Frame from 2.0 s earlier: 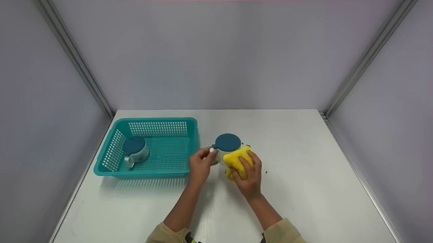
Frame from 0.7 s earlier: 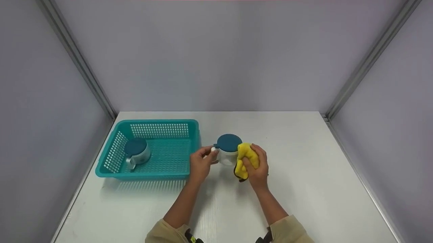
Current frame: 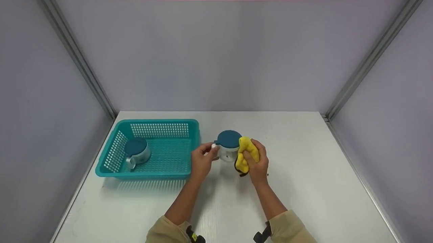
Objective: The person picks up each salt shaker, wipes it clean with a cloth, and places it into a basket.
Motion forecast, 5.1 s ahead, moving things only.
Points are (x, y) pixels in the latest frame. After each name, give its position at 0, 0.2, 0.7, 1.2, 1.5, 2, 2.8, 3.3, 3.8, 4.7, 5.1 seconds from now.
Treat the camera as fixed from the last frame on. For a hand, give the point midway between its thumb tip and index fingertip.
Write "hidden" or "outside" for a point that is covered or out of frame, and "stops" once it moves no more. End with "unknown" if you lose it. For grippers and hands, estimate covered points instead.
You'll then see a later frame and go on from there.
salt shaker with teal lid and handle: (229, 146) (229, 146) (228, 145) (227, 145) (229, 146) (231, 150) (234, 155) (233, 153) (232, 151) (233, 152) (230, 149)
right hand: (247, 146) (245, 148) (238, 155) (240, 153) (246, 149) (250, 147) (253, 147) (256, 146) (253, 149) (254, 144) (250, 149)

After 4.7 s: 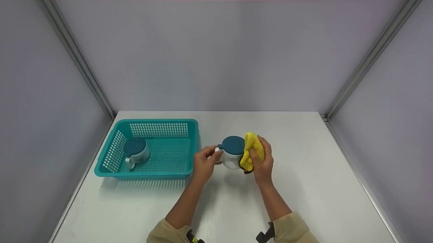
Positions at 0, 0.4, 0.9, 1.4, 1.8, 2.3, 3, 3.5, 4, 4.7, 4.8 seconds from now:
salt shaker with teal lid and handle: (233, 152) (230, 149) (228, 146) (228, 144) (229, 145) (229, 144) (229, 144) (229, 146) (228, 144) (225, 145) (224, 146)
yellow cloth: (251, 151) (248, 157) (245, 161) (239, 162) (237, 162) (235, 163) (235, 163) (237, 161) (234, 163) (243, 164) (247, 161)
right hand: (253, 143) (249, 149) (245, 156) (237, 162) (233, 162) (229, 164) (230, 163) (232, 160) (229, 164) (242, 161) (245, 159)

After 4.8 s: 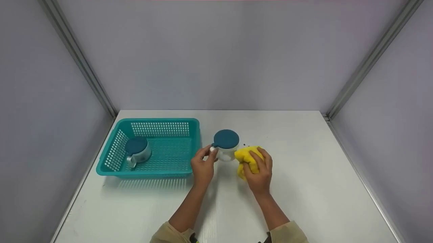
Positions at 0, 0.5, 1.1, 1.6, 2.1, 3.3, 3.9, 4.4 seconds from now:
salt shaker with teal lid and handle: (225, 145) (228, 150) (231, 154) (231, 153) (233, 155) (235, 157) (234, 155) (232, 153)
yellow cloth: (248, 160) (243, 150) (237, 154) (242, 150) (247, 149) (253, 151) (251, 158) (251, 162)
left hand: (214, 148) (218, 151) (223, 153) (222, 153) (222, 155) (221, 154) (220, 152) (219, 151)
right hand: (246, 158) (243, 146) (232, 149) (238, 143) (244, 138) (252, 140) (250, 146) (251, 150)

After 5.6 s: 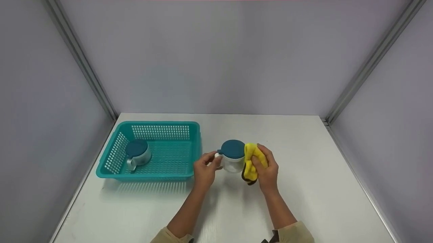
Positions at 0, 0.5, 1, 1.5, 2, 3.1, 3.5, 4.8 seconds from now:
salt shaker with teal lid and handle: (232, 156) (230, 153) (227, 151) (226, 151) (227, 152) (228, 150) (230, 150) (225, 147)
yellow cloth: (253, 162) (247, 167) (244, 171) (244, 172) (246, 171) (239, 167) (239, 164) (235, 171)
right hand: (256, 151) (247, 160) (241, 166) (240, 168) (243, 166) (236, 165) (236, 163) (231, 171)

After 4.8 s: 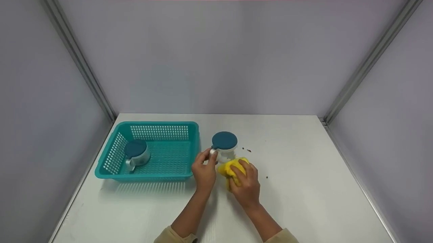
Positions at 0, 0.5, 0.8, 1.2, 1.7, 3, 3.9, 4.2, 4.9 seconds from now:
salt shaker with teal lid and handle: (224, 146) (227, 148) (228, 148) (225, 146) (222, 146) (231, 161) (234, 165) (236, 167) (238, 173)
yellow cloth: (234, 171) (236, 166) (236, 164) (232, 168) (237, 168) (237, 161) (240, 154) (244, 152) (245, 161)
left hand: (213, 151) (217, 152) (217, 152) (215, 150) (211, 150) (223, 162) (225, 166) stops
right hand: (230, 171) (233, 165) (232, 164) (227, 168) (235, 167) (230, 153) (232, 147) (237, 145) (233, 154)

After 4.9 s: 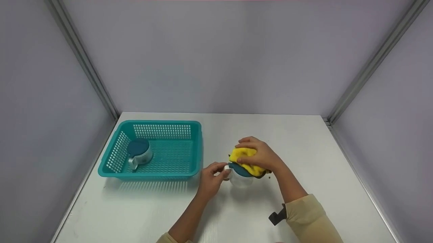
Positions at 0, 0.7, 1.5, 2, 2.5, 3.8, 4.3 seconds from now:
salt shaker with teal lid and handle: (241, 173) (241, 173) (240, 172) (237, 169) (235, 168) (231, 163) (229, 160)
yellow cloth: (248, 161) (246, 160) (257, 161) (257, 163) (254, 164) (242, 160) (244, 161)
left hand: (229, 167) (230, 168) (226, 166) (223, 165) (222, 164) (222, 161) (218, 158)
right hand: (235, 154) (233, 155) (246, 152) (251, 154) (250, 161) (234, 166) (237, 164)

